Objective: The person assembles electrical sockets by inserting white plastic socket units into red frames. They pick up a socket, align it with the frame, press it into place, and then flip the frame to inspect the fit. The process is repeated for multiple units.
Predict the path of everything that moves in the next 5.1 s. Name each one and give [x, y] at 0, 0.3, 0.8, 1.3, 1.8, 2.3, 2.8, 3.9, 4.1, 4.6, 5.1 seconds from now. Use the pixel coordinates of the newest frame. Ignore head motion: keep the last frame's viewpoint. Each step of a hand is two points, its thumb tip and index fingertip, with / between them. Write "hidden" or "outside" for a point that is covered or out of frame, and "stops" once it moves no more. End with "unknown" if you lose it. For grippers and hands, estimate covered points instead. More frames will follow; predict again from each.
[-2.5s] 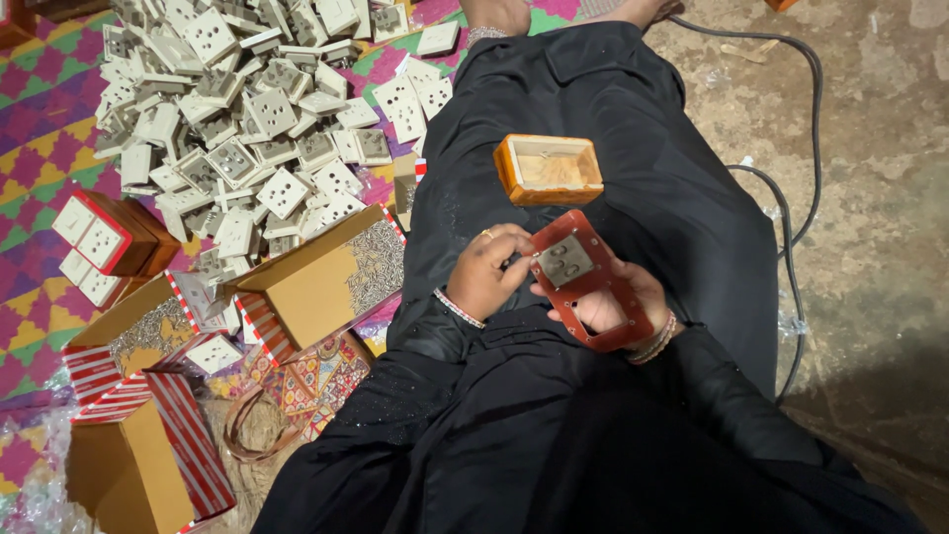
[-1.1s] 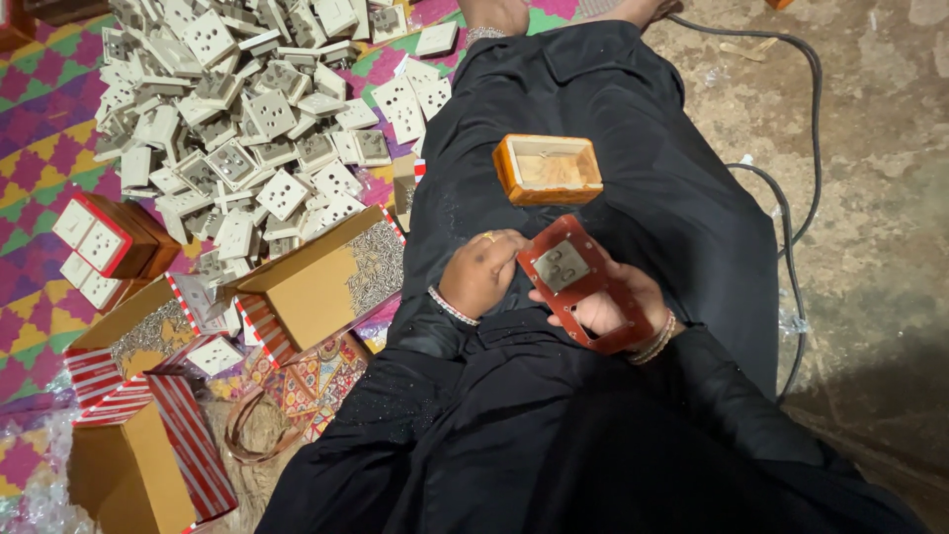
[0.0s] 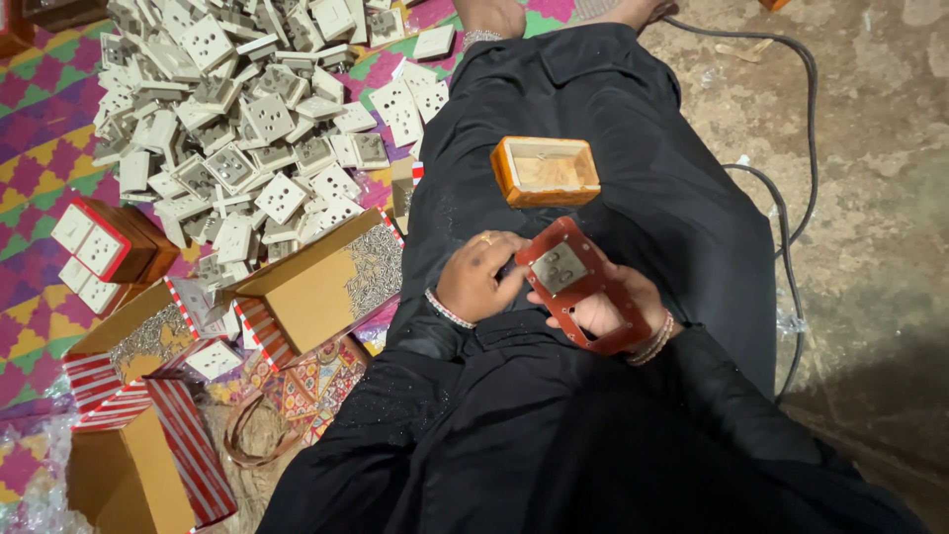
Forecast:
red frame with white socket: [583, 285] [584, 273] [713, 220] [679, 238] [670, 253] [600, 264] [572, 279] [462, 343] [467, 341] [502, 319] [598, 276]
left hand: [523, 267]/[526, 247] [508, 234]/[509, 218] [552, 239]/[550, 239] [577, 233]/[577, 231] [558, 233]/[559, 225] [586, 292]/[594, 288] [567, 333]/[587, 311] [408, 343]/[431, 330] [411, 339]/[434, 330] [434, 292]/[453, 283] [431, 211]/[435, 209]
right hand: [609, 263]/[556, 235] [611, 271]/[572, 223] [692, 260]/[718, 197] [656, 287]/[676, 216] [648, 311]/[680, 223] [587, 314]/[605, 227] [577, 315]/[575, 237] [483, 405]/[464, 374] [488, 401]/[467, 372] [526, 365]/[519, 334] [634, 280]/[612, 260]

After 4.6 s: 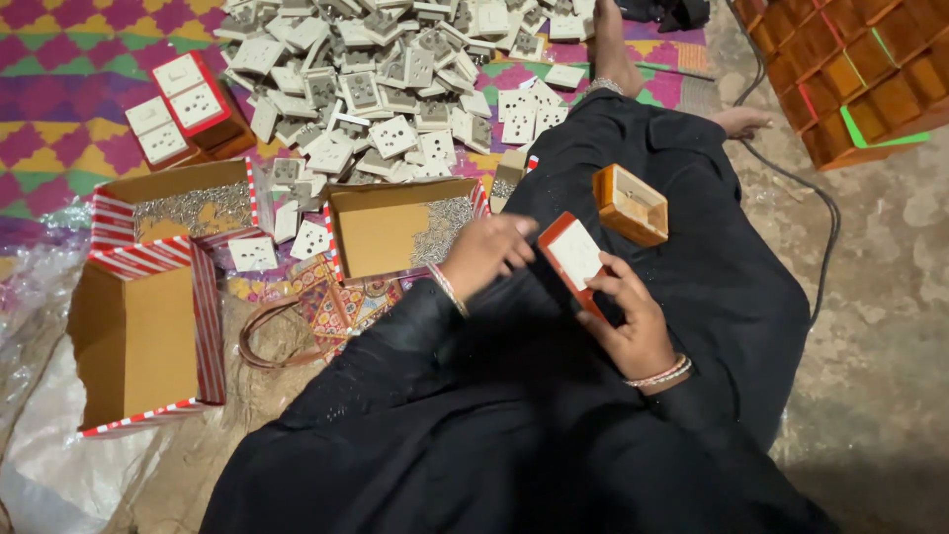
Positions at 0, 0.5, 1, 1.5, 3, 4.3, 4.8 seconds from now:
red frame with white socket: [580, 268] [648, 275] [644, 269] [646, 266] [639, 273] stops
left hand: [521, 229]/[533, 231] [502, 178]/[502, 180] [498, 169]/[497, 163] [498, 158]/[496, 160] [645, 253]/[647, 251] [646, 258]/[647, 250] [640, 263]/[654, 259]
right hand: [584, 315]/[592, 285] [681, 286]/[661, 268] [677, 272]/[652, 263] [685, 268]/[655, 258] [657, 272]/[634, 263] stops

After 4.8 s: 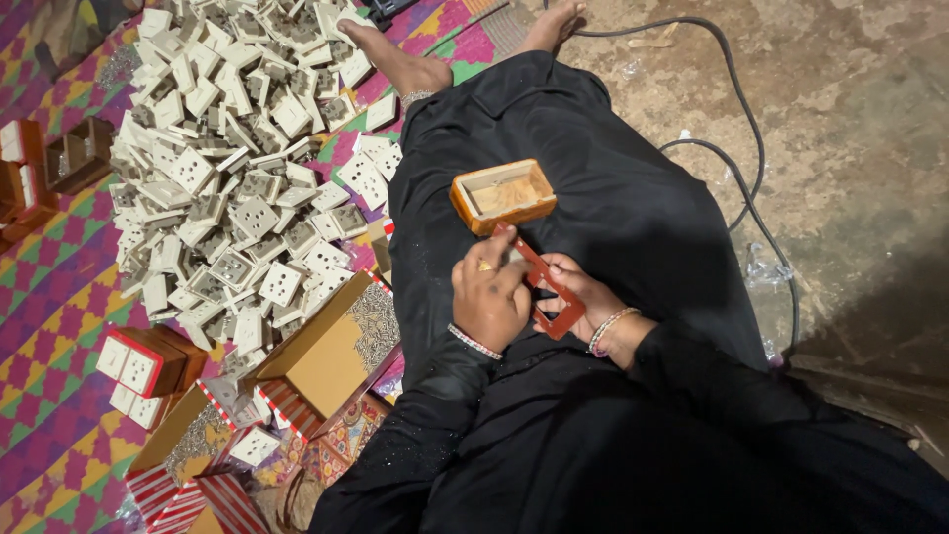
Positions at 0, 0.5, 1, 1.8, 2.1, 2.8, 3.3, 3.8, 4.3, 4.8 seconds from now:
red frame with white socket: [540, 282] [538, 278] [533, 270] [532, 259] [534, 257] [527, 270] stops
left hand: [519, 283]/[528, 271] [514, 280]/[522, 262] [457, 239]/[457, 226] [395, 238]/[394, 233] [391, 242]/[391, 239] [470, 282]/[470, 281] [501, 286]/[497, 285] [507, 293]/[503, 286] [507, 293]/[501, 284] [501, 281]/[498, 281]
right hand: [552, 265]/[537, 263] [554, 263]/[538, 259] [560, 264]/[537, 253] [559, 253]/[535, 242] [565, 244]/[538, 237] [565, 258]/[532, 248] [566, 258]/[531, 250] [569, 257]/[539, 250] stops

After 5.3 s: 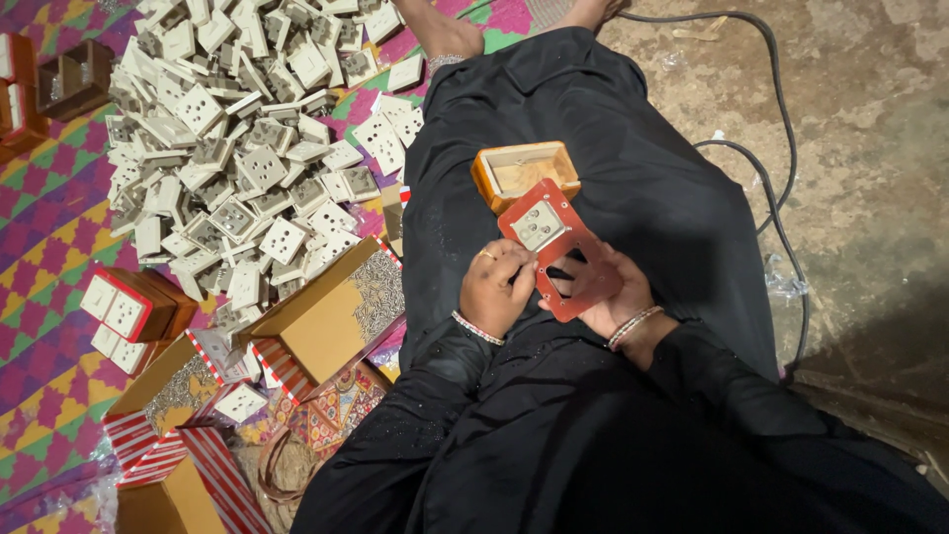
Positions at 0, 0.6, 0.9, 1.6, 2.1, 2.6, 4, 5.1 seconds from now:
red frame with white socket: [559, 249] [560, 249] [560, 249] [558, 251] [557, 250] [558, 251] [530, 239] [520, 241]
left hand: [531, 261]/[531, 256] [530, 259]/[525, 259] [526, 260]/[520, 256] [526, 259]/[516, 251] [527, 259]/[516, 253] [529, 260]/[517, 253] [548, 268]/[553, 267] [246, 156]/[231, 146]
right hand: [607, 242]/[565, 230] [607, 241]/[565, 230] [607, 239]/[568, 227] [605, 242]/[564, 229] [608, 242]/[563, 228] [606, 240]/[562, 231] [539, 299]/[559, 223] [546, 282]/[552, 224]

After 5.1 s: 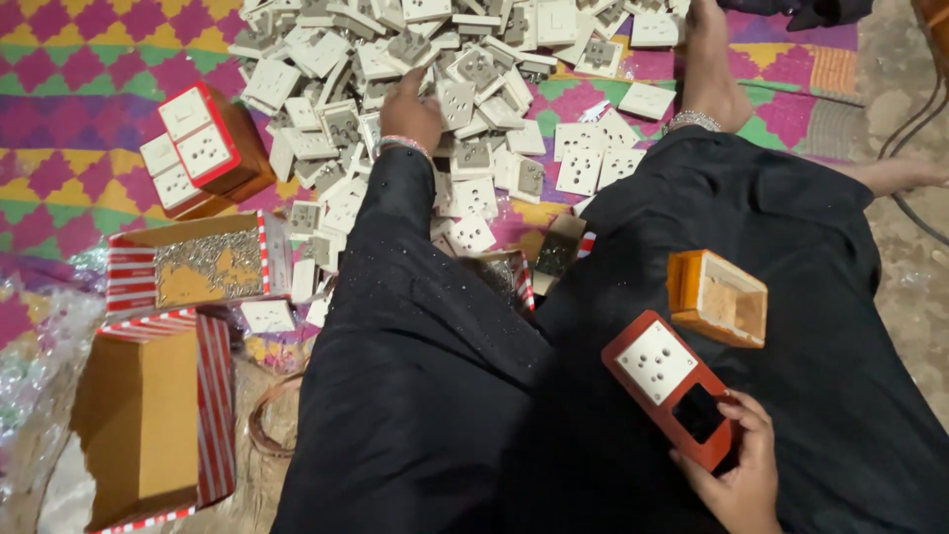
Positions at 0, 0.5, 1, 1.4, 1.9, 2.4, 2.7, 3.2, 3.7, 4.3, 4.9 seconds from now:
red frame with white socket: [672, 390] [673, 391] [662, 390] [665, 386] [681, 421] [679, 421] [677, 435] [686, 447] [684, 442] [674, 433] [676, 423]
white square switch unit: hidden hidden [408, 11] [603, 239] [669, 395] [697, 441] [696, 494] [700, 464] [703, 464] [697, 460] [698, 450]
left hand: [429, 102]/[418, 80] [391, 28]/outside [389, 40]/[386, 27] [564, 260]/[559, 236] [625, 398]/[632, 370] [659, 427]/[673, 416] [708, 463]/[723, 470] [691, 475]/[732, 435] [684, 486]/[750, 437] outside [509, 315]/[509, 312]
right hand: [675, 450]/[726, 406] [680, 446]/[726, 403] [668, 450]/[712, 403] [665, 447]/[724, 401] [663, 470]/[760, 427] [658, 478]/[751, 420] [659, 484]/[752, 425] [660, 491]/[750, 431] [660, 483]/[749, 427] [666, 486]/[753, 446] [670, 479]/[747, 434]

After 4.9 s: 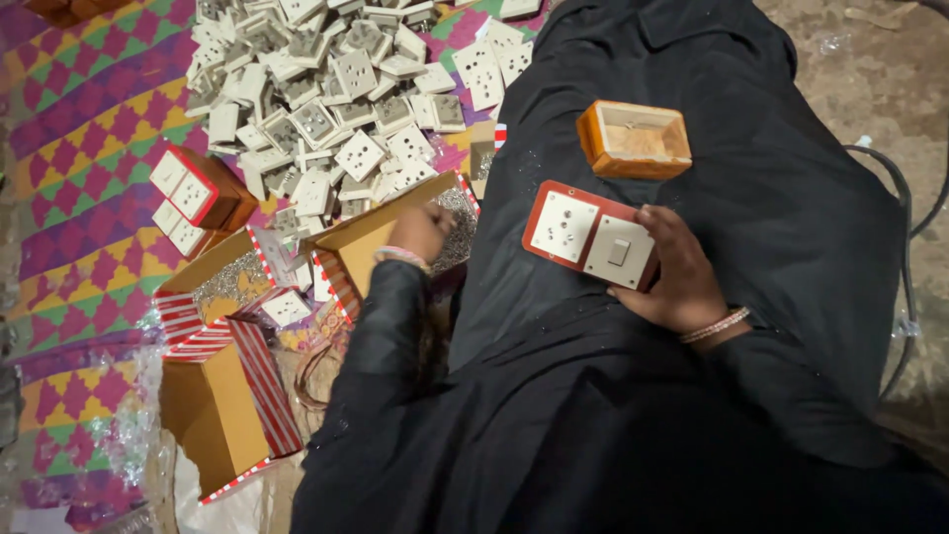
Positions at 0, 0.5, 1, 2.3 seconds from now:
left hand: [449, 218]/[451, 218] [462, 230]/[462, 225] [435, 214]/[430, 208] [425, 229]/[416, 231]
right hand: [615, 292]/[640, 215] [616, 290]/[635, 215] [609, 292]/[620, 230] [612, 294]/[625, 240]

